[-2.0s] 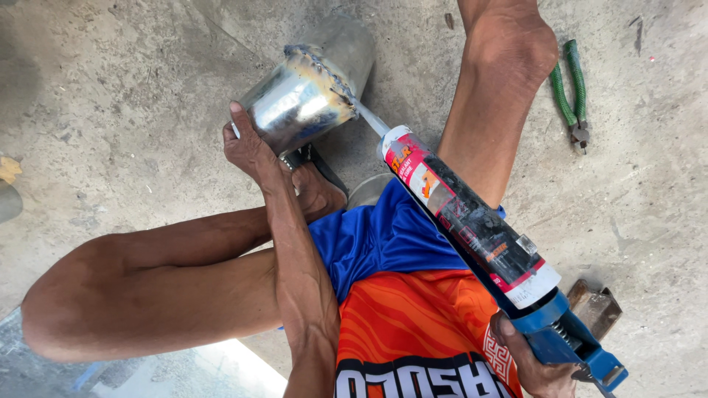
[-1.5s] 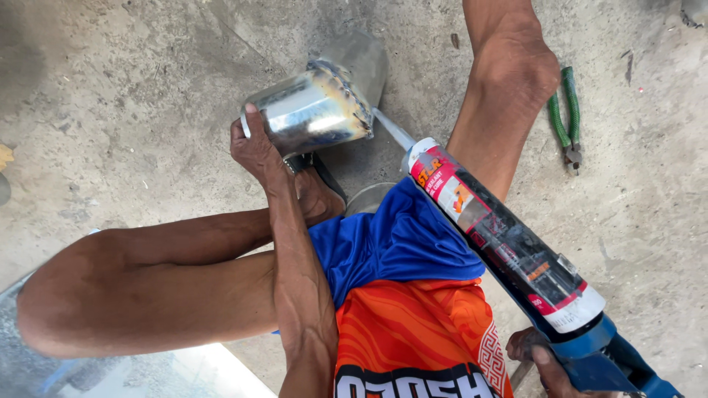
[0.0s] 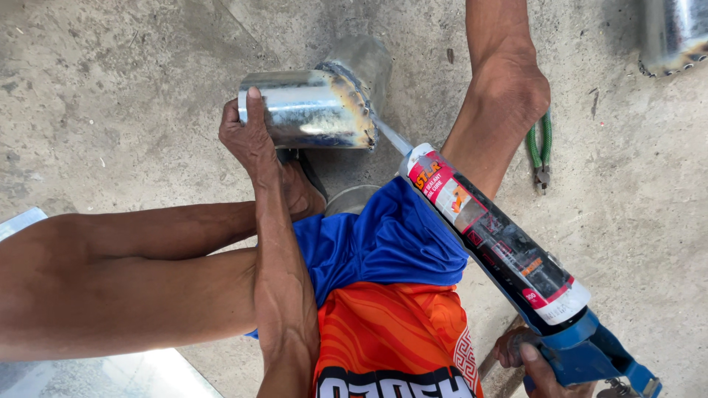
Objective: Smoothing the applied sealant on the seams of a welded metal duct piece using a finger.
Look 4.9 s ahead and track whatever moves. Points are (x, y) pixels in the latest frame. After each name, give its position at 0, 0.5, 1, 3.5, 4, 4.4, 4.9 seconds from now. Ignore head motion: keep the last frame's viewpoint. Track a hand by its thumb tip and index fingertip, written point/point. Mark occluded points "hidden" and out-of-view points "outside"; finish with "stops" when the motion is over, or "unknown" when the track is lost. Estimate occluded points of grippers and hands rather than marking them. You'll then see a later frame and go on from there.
welded galvanized duct elbow: (323, 102) (324, 104) (323, 103) (323, 106) (330, 102) (336, 102) (340, 102)
blue caulking gun with sealant tube: (511, 251) (503, 253) (509, 260) (510, 274) (537, 232) (629, 171) (562, 149)
left hand: (253, 96)/(259, 118) (256, 97)/(261, 119) (255, 96)/(262, 115) (257, 97)/(264, 116) (259, 98)/(262, 124) (262, 101)/(269, 116) (276, 89)/(279, 113)
right hand: (526, 350)/(519, 361) (512, 349)/(510, 357) (517, 361)/(503, 375) (511, 368)/(518, 376) (558, 340)/(532, 309) (616, 257)/(597, 230) (545, 204)/(540, 185)

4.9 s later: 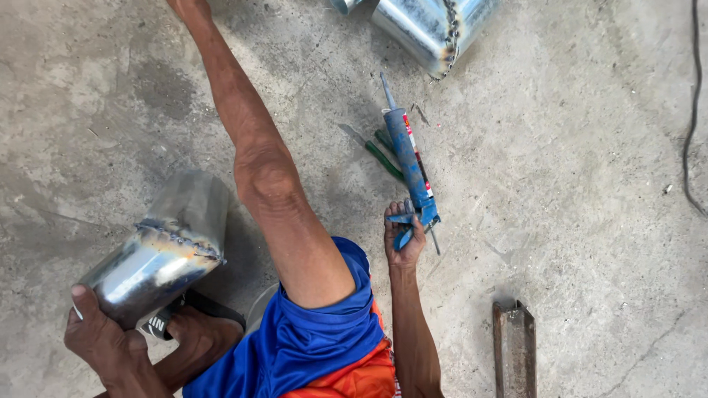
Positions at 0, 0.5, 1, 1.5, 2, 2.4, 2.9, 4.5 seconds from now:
welded galvanized duct elbow: (166, 252) (160, 264) (122, 287) (149, 271) (107, 282) stops
left hand: (76, 288)/(107, 295) (62, 314)/(86, 317) (21, 342)/(46, 351) (64, 265)/(81, 289) (39, 264)/(29, 315) (46, 260)/(38, 308) (53, 258)/(44, 307) (54, 257)/(38, 311)
right hand: (417, 221)/(408, 206) (397, 221)/(367, 231) (410, 267)/(412, 261) (248, 284)/(230, 275) (209, 287)/(180, 278) (213, 284)/(175, 281) (208, 265)/(162, 269) (208, 271)/(202, 260)

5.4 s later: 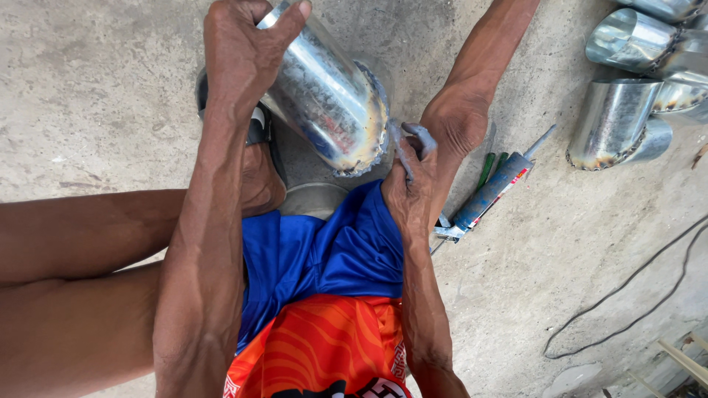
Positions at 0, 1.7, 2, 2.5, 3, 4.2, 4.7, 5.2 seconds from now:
right hand: (404, 157)/(400, 140) (417, 199)/(400, 168) (411, 185)/(392, 154) (403, 201)/(378, 186) (419, 181)/(406, 152) (406, 175)/(404, 152) (401, 186)/(398, 153) (419, 174)/(402, 143)

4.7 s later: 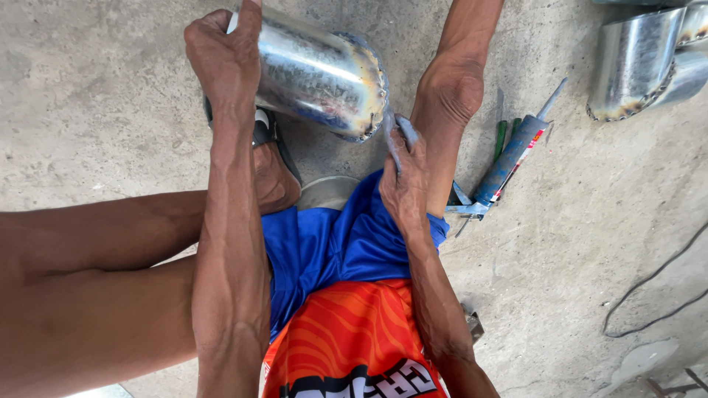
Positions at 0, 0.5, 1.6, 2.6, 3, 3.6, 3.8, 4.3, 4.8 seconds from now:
left hand: (253, 2)/(226, 54) (265, 0)/(240, 36) outside outside outside (285, 3)/outside outside outside outside
right hand: (399, 160)/(390, 127) (415, 145)/(390, 116) (428, 129)/(395, 101) (413, 152)/(385, 129) (428, 142)/(399, 118) (427, 107)/(391, 84) (424, 110)/(384, 82) (433, 109)/(395, 96) (426, 113)/(386, 99)

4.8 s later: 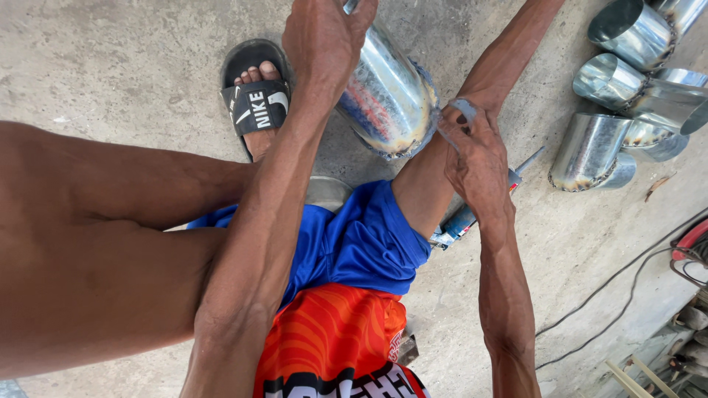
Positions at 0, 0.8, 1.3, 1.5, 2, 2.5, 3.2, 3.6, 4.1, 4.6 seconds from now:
welded galvanized duct elbow: (384, 90) (394, 88) (398, 83) (401, 83) (393, 86) (389, 84) (386, 85) (386, 85) (380, 80) (376, 77)
left hand: outside outside/(341, 37) outside/(338, 33) outside/(333, 30) outside/(344, 39) outside/(339, 36) outside/(337, 37) outside/(341, 37) outside/(327, 36) outside/(319, 33)
right hand: (468, 146)/(437, 123) (461, 151)/(452, 111) (466, 160)/(457, 126) (454, 159)/(447, 136) (458, 155)/(460, 135) (446, 154)/(452, 130) (459, 162)/(462, 138) (458, 166)/(456, 143) (441, 163)/(445, 143) (436, 167)/(440, 148)

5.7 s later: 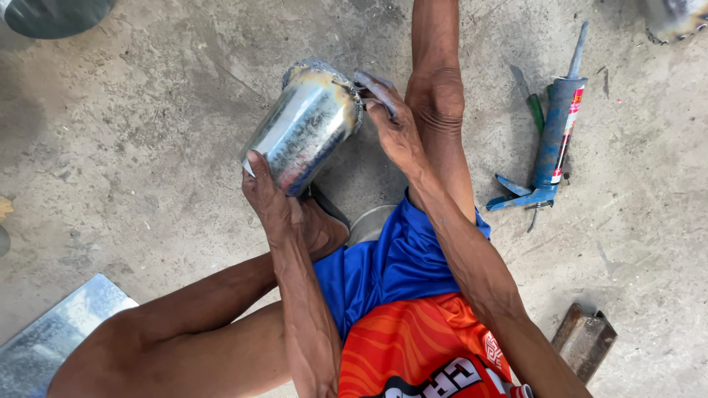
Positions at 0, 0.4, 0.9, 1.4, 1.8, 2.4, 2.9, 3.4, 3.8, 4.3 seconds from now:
welded galvanized duct elbow: (306, 122) (305, 117) (298, 120) (301, 119) (299, 120) (300, 119) (295, 119) (295, 120) (297, 120) (284, 135)
left hand: (252, 160)/(263, 146) (249, 143)/(264, 139) (245, 154)/(257, 149) (248, 160)/(261, 158) (248, 158)/(262, 157) (249, 154)/(259, 151) (244, 153)/(257, 151) (244, 153)/(257, 150) (245, 154)/(256, 150) (216, 166)/(240, 164)
right hand: (374, 109)/(359, 83) (370, 106)/(360, 84) (366, 115)/(351, 78) (367, 130)/(346, 105) (366, 110)/(347, 79) (373, 123)/(355, 91) (375, 134)/(358, 105) (379, 128)/(371, 103) (376, 131)/(373, 106) (371, 143)/(362, 130)

